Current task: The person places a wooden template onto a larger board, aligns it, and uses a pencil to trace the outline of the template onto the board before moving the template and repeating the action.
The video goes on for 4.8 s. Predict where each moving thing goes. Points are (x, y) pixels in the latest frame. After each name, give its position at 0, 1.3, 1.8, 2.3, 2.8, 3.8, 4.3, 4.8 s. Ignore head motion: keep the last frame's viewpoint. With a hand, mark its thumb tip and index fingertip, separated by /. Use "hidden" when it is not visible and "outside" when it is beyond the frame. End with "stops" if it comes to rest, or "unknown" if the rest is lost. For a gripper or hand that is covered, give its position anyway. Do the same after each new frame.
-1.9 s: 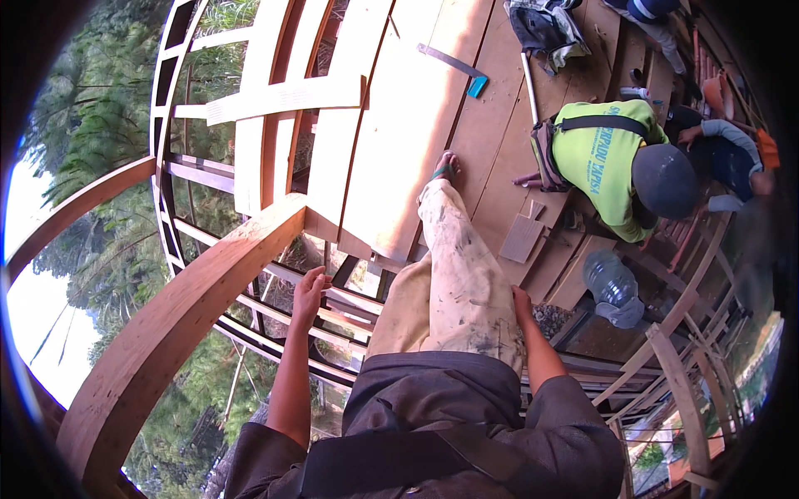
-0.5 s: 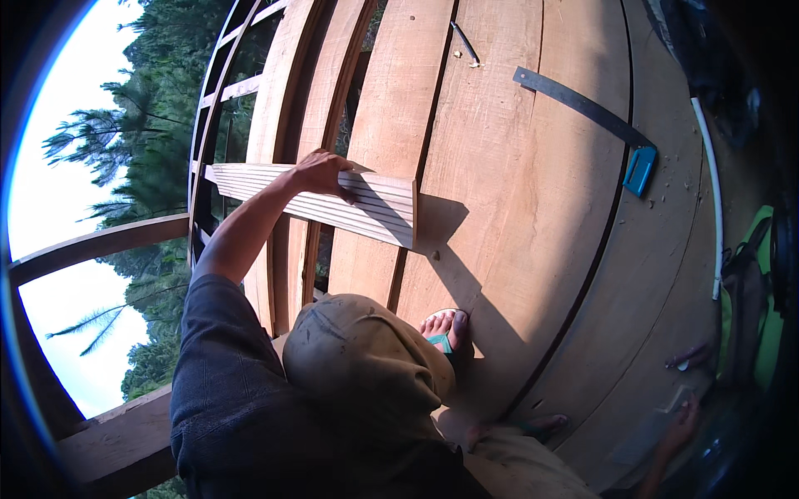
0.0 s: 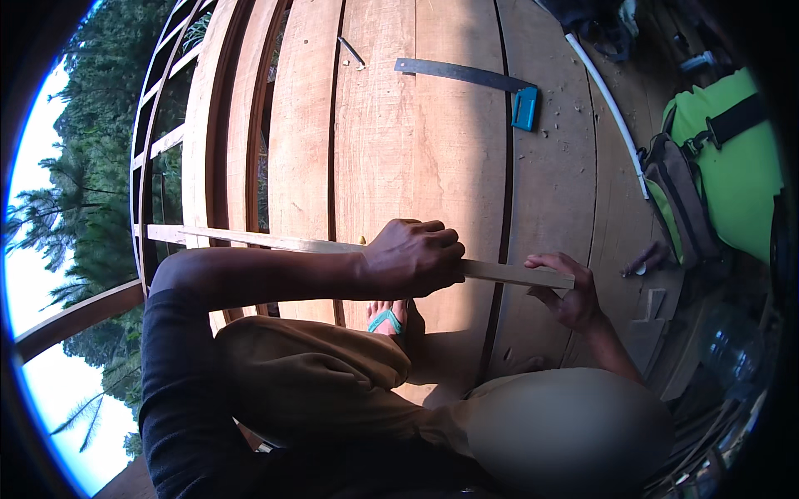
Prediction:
long grooved wooden board: (350, 252) (485, 329) (528, 295) (505, 284) (512, 288) (463, 236) (462, 193) (506, 182)
short wooden template with tenon: (647, 331) (647, 331) (647, 331) (647, 331) (632, 356) (572, 326) (634, 330) (656, 342)
left hand: (455, 278)/(441, 262) (384, 295)/(420, 285) (461, 273)/(497, 267) (448, 268)/(485, 266) (454, 272)/(487, 266) (462, 279)/(507, 280) (503, 252)/(515, 244) (567, 210)/(550, 187)
right hand: (531, 293)/(540, 255) (583, 377)/(587, 357) (594, 383)/(603, 368) (628, 362)/(644, 355) (643, 303)/(665, 284) (614, 378)/(612, 373) (655, 391)/(653, 381) (656, 396)/(656, 384)

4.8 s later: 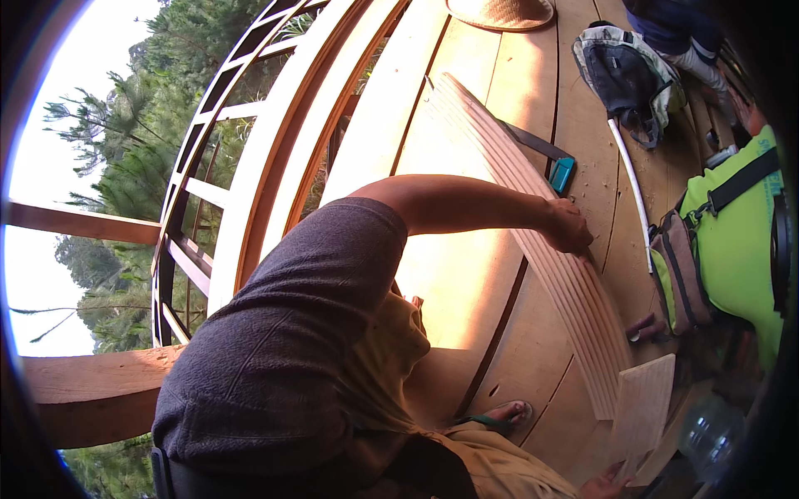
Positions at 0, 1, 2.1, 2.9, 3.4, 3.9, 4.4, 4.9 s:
long grooved wooden board: (539, 231) (545, 259) (510, 318) (506, 300) (505, 297) (504, 294) (501, 295) (493, 295)
short wooden template with tenon: (642, 412) (618, 426) (588, 423) (560, 381) stops
left hand: (584, 261)/(574, 242) (567, 257)/(572, 235) (477, 323)/(526, 321) (477, 313)/(527, 308) (478, 313)/(529, 311) (476, 312)/(531, 313) (475, 314)/(532, 313) (518, 369)/(584, 352)
right hand: (632, 465)/(634, 456) (616, 492)/(617, 487) (603, 472)/(600, 470) (583, 428)/(577, 427) (581, 422)/(582, 428) (580, 422)/(579, 425) (577, 422)/(579, 425) (581, 430)/(581, 433)

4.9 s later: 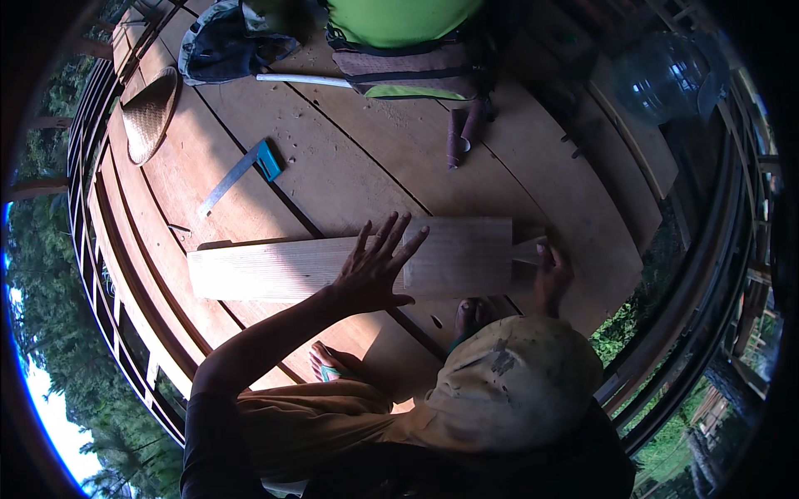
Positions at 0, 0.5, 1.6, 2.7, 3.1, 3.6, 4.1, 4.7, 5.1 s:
short wooden template with tenon: (462, 256) (470, 259) (473, 268) (480, 261) (478, 269) (469, 270) (472, 268) (475, 259) (478, 257)
left hand: (412, 302)/(427, 230) (438, 263)/(434, 212) (440, 275)/(438, 227) (466, 302)/(467, 237) (454, 307)/(478, 242) (452, 299)/(472, 241) (448, 305)/(474, 243) (460, 296)/(472, 257) (456, 290)/(475, 257)
right hand: (545, 246)/(551, 246) (544, 248)/(546, 246) (548, 260)/(549, 257) (549, 256)/(554, 255) (549, 257)/(553, 256) (544, 258)/(547, 257) (543, 264)/(549, 260) (547, 259)/(551, 254) (552, 256)/(556, 252)

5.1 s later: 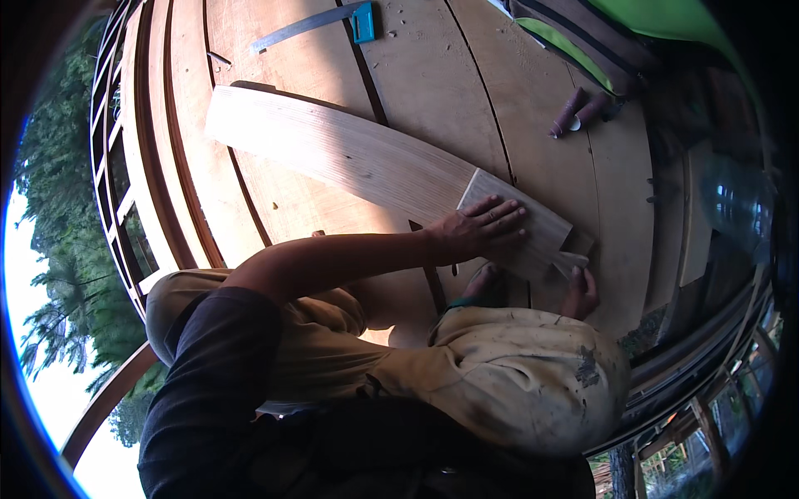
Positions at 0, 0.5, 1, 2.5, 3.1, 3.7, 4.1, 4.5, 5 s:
short wooden template with tenon: (514, 227) (507, 224) (510, 226) (476, 218) (506, 221) (497, 206) stops
left hand: (486, 247)/(524, 229) (428, 226)/(456, 178) (435, 216)/(454, 155) (439, 181)/(446, 156) (472, 182)/(478, 155) outside outside/(275, 5) outside/(272, 13) (308, 6)/(271, 19)
right hand: (576, 268)/(579, 267) (573, 267)/(577, 265) (577, 269)/(580, 267) (557, 257)/(565, 258) (579, 256)/(583, 254) (531, 133)/(529, 103) (406, 8)/outside unknown

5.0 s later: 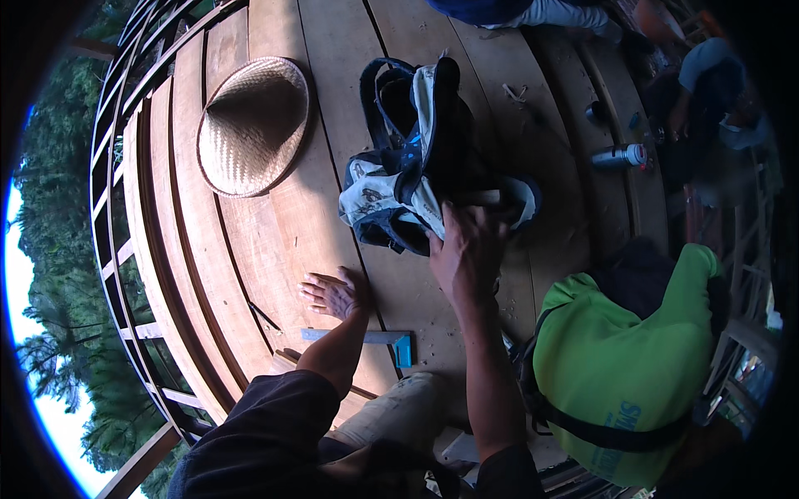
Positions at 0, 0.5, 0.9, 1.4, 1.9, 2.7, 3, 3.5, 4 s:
blue and grey backpack: (431, 175) (388, 221) (388, 239) (409, 221) (420, 245) (382, 257) (396, 254) (385, 270) (437, 272)
left hand: (339, 268)/(305, 276) (338, 277)/(303, 282) (341, 280)/(308, 282) (346, 267)/(308, 274) (349, 262)/(309, 272) (347, 268)/(305, 276) (349, 264)/(307, 273) (347, 258)/(310, 268) (410, 354)/(387, 323)
right hand: (434, 237)/(444, 198) (350, 307)/(344, 287) (386, 267)/(387, 262) (387, 212)/(371, 191) (384, 160)/(370, 143) (360, 264)/(361, 227) (401, 374)/(396, 340) (429, 355)/(412, 331) (491, 368)/(494, 339)

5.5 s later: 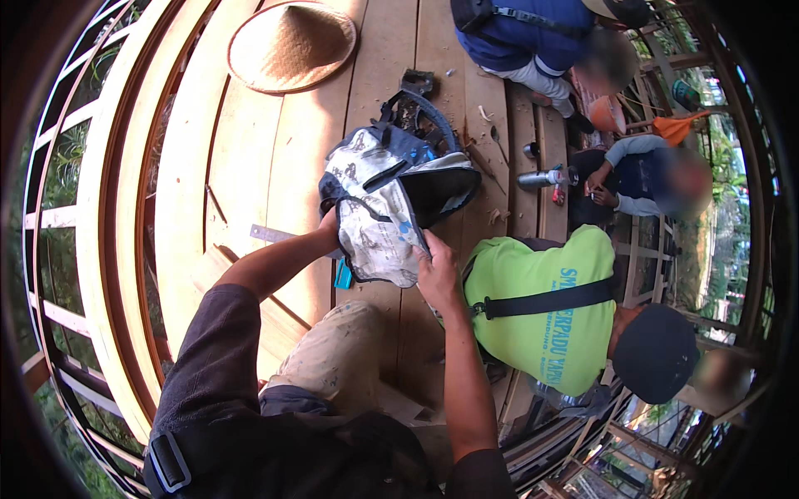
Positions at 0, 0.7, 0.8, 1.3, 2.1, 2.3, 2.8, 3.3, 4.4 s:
short wooden template with tenon: (399, 404) (399, 404) (399, 404) (399, 404) (399, 404) (399, 404) (399, 404) (382, 399) (383, 397)
blue and grey backpack: (393, 200) (372, 185) (357, 165) (373, 190) (382, 224) stops
blue pencil: hidden hidden hidden hidden (301, 263) (347, 390) (392, 429) (411, 460) (358, 407)
left hand: (353, 206)/(366, 205) (334, 244)/(343, 223) (351, 264)/(359, 238) (338, 234)/(345, 209) (313, 268)/(313, 267) (344, 394)/(346, 388) (368, 424)/(363, 419) (384, 381)/(394, 371) (381, 373)/(387, 366)
right hand: (416, 248)/(416, 233) (414, 386)/(433, 368) (456, 436)/(474, 422) outside/(464, 495) (376, 443)/(386, 437) (364, 426)/(372, 418) (387, 433)/(383, 427) (400, 465)/(403, 457) (359, 399)/(358, 400)

